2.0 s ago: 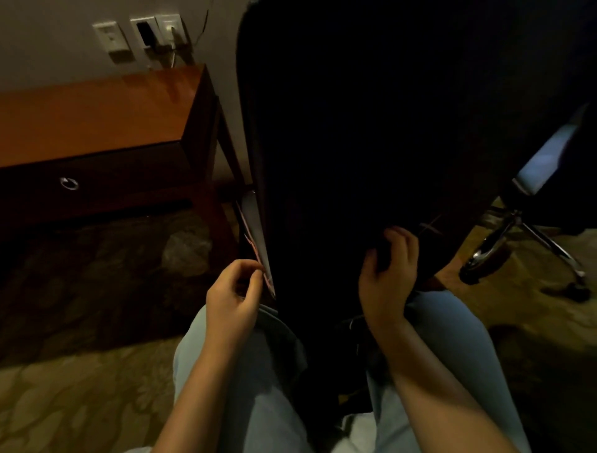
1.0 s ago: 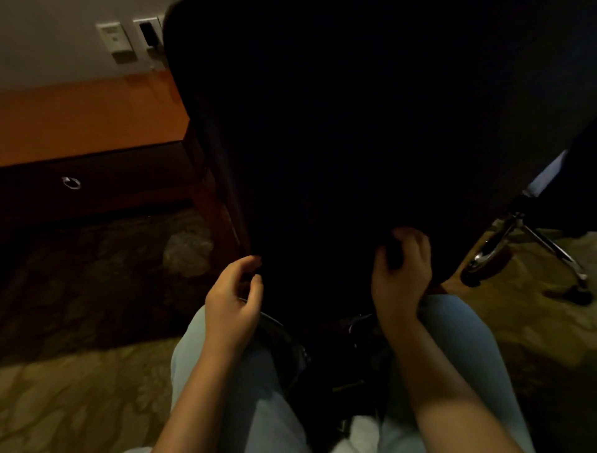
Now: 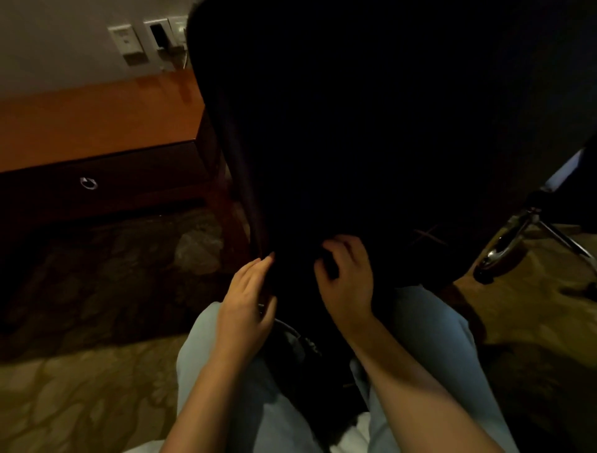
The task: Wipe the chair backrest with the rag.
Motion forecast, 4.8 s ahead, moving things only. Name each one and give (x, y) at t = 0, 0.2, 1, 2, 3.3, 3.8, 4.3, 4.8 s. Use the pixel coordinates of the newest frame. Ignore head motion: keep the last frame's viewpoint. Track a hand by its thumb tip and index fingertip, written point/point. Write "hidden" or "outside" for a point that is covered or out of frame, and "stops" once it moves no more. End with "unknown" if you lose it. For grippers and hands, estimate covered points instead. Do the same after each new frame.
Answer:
black office chair: (373, 145) (367, 147) (360, 141) (358, 142) (352, 145) (352, 148) stops
dark rag: (327, 259) (317, 265) (324, 261) (350, 257) (427, 245) (406, 247) (374, 245) (409, 243)
left hand: (271, 299)/(268, 255) (268, 300)/(264, 253) (288, 289)/(279, 258) (289, 283)/(279, 248) (251, 273)/(230, 244) (248, 270)/(225, 240) (253, 261)/(233, 236) (248, 265)/(232, 240)
right hand: (321, 255)/(323, 243) (312, 262)/(308, 252) (321, 259)/(317, 249) (347, 252)/(344, 244) (415, 241)/(423, 231) (396, 246)/(401, 233) (366, 241)/(372, 226) (398, 239)/(408, 223)

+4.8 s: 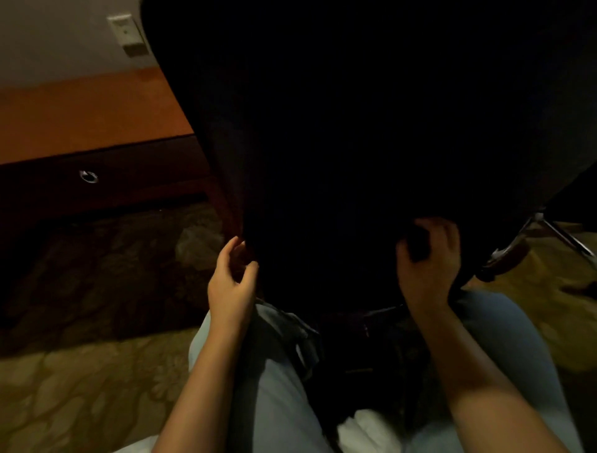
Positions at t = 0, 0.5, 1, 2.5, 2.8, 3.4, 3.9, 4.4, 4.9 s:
black office chair: (364, 145) (375, 146) (383, 140) (393, 127) (393, 120) (394, 132) (387, 136) (376, 136) (367, 130)
dark rag: (417, 240) (334, 252) (413, 233) (317, 241) (317, 168) (348, 243) (441, 229) (412, 241) (365, 245)
left hand: (252, 261)/(236, 236) (260, 264)/(257, 240) (261, 266)/(257, 242) (260, 268)/(259, 244) (254, 266)/(258, 244) (268, 270)/(269, 257) (305, 273)/(296, 246) (297, 279)/(279, 236) (305, 271)/(274, 231)
right hand: (406, 236)/(417, 220) (329, 246)/(329, 230) (403, 226)/(414, 208) (320, 239)/(309, 229) (328, 151)/(320, 131) (351, 243)/(339, 229) (426, 220)/(446, 207) (401, 239)/(409, 222) (358, 243)/(358, 231)

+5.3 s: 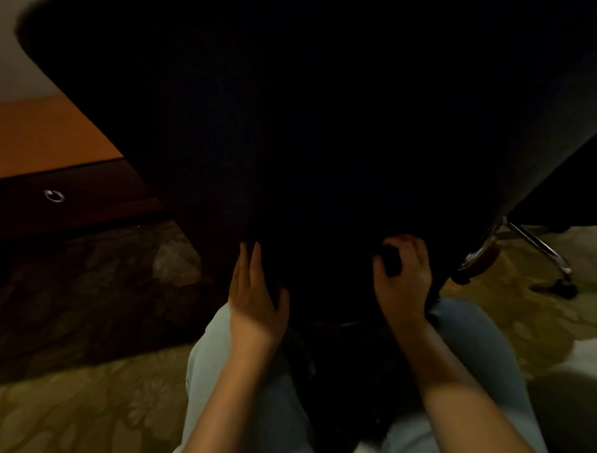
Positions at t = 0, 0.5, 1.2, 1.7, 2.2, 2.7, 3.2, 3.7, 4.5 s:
dark rag: (390, 257) (356, 257) (456, 256) (355, 261) (514, 242) (490, 256) (495, 250) (452, 267) (403, 261)
left hand: (282, 286)/(254, 245) (310, 294)/(291, 248) (303, 287)/(285, 248) (313, 294)/(299, 252) (316, 288)/(302, 251) (314, 287)/(300, 254) (315, 291)/(304, 258) (300, 291)/(289, 261) (303, 294)/(293, 265)
right hand: (380, 251)/(387, 240) (349, 251)/(349, 241) (447, 243)/(463, 237) (350, 261)/(350, 248) (502, 232)/(511, 222) (478, 258)/(476, 240) (489, 243)/(494, 233) (444, 268)/(441, 257) (394, 258)/(400, 244)

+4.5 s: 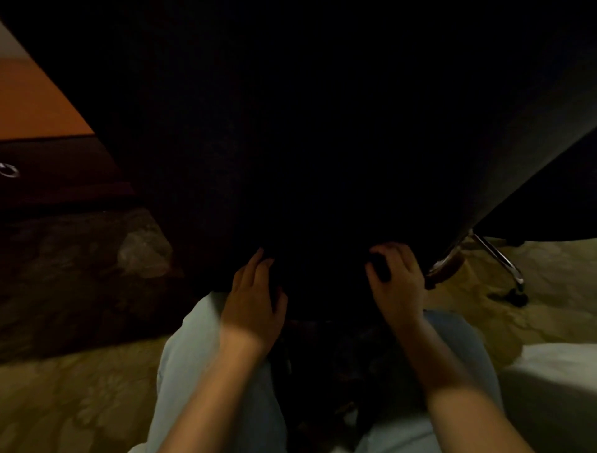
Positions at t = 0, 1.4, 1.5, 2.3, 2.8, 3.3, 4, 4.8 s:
black office chair: (303, 145) (298, 147) (301, 146) (305, 143) (303, 151) (306, 151) (321, 148) (337, 148)
dark rag: (378, 263) (441, 265) (414, 263) (419, 261) (372, 262) (405, 259) (424, 251) (397, 253)
left hand: (278, 291)/(270, 261) (247, 287)/(237, 259) (244, 288)/(234, 261) (184, 264)/(163, 244) (186, 245)/(161, 228) (186, 247)/(164, 230) (207, 259)/(193, 253) (230, 270)/(215, 272)
right hand: (370, 260)/(377, 246) (427, 255)/(441, 254) (401, 255)/(414, 252) (406, 253)/(426, 245) (359, 263)/(369, 248) (393, 252)/(408, 243) (410, 246)/(419, 238) (382, 250)/(394, 239)

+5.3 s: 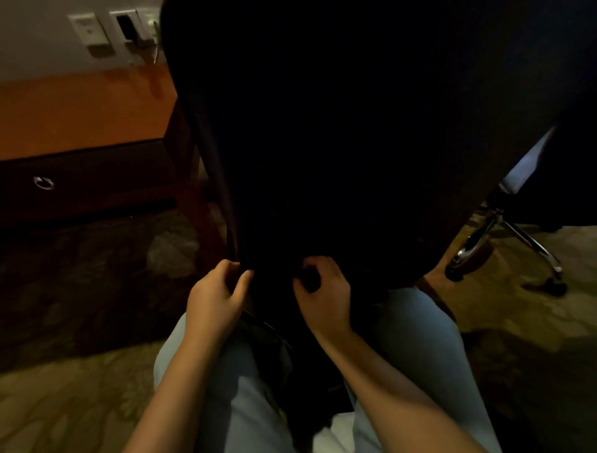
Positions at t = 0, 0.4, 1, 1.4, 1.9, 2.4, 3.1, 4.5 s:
black office chair: (354, 145) (354, 146) (361, 144) (361, 145) (371, 141) (370, 134) (367, 140) (348, 146)
dark rag: (309, 276) (402, 249) (317, 273) (395, 251) (299, 258) (232, 251) (288, 220) (340, 270)
left hand: (248, 271)/(239, 267) (243, 281)/(241, 266) (239, 278)/(242, 263) (242, 276)/(243, 263) (237, 277)/(243, 262) (212, 270)/(227, 264) (223, 272)/(233, 271) (272, 271)/(278, 261)
right hand: (296, 278)/(302, 265) (385, 248)/(399, 235) (305, 276)/(311, 262) (378, 244)/(393, 231) (291, 254)/(287, 236) (241, 256)/(234, 239) (291, 205)/(286, 188) (342, 271)/(331, 261)

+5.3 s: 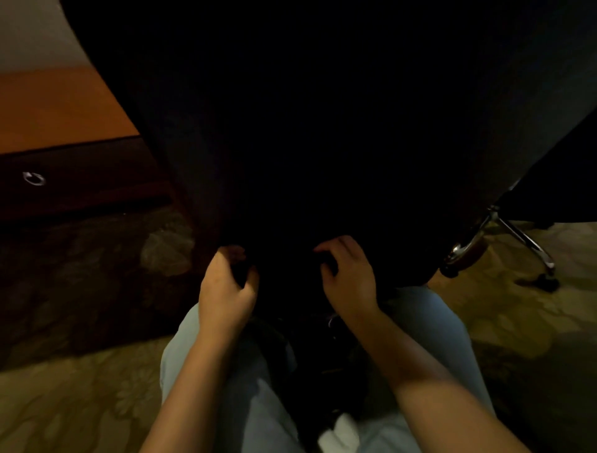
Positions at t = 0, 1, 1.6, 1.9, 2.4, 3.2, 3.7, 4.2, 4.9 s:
black office chair: (326, 145) (318, 140) (312, 142) (317, 143) (314, 146) (315, 136) (319, 135) (319, 136) (315, 144)
dark rag: (326, 259) (335, 258) (392, 253) (381, 257) (478, 255) (489, 254) (482, 257) (419, 265) (464, 262)
left hand: (252, 268)/(244, 254) (277, 269)/(262, 238) (289, 274)/(282, 253) (303, 275)/(295, 253) (289, 274)/(282, 263) (289, 274)/(284, 258) (286, 277)/(279, 261) (301, 276)/(296, 260) (279, 279)/(274, 266)
right hand: (324, 265)/(318, 250) (335, 262)/(329, 249) (385, 254)/(391, 240) (375, 257)/(375, 243) (467, 257)/(470, 240) (478, 254)/(490, 243) (466, 262)/(483, 254) (406, 266)/(415, 251) (446, 258)/(459, 248)

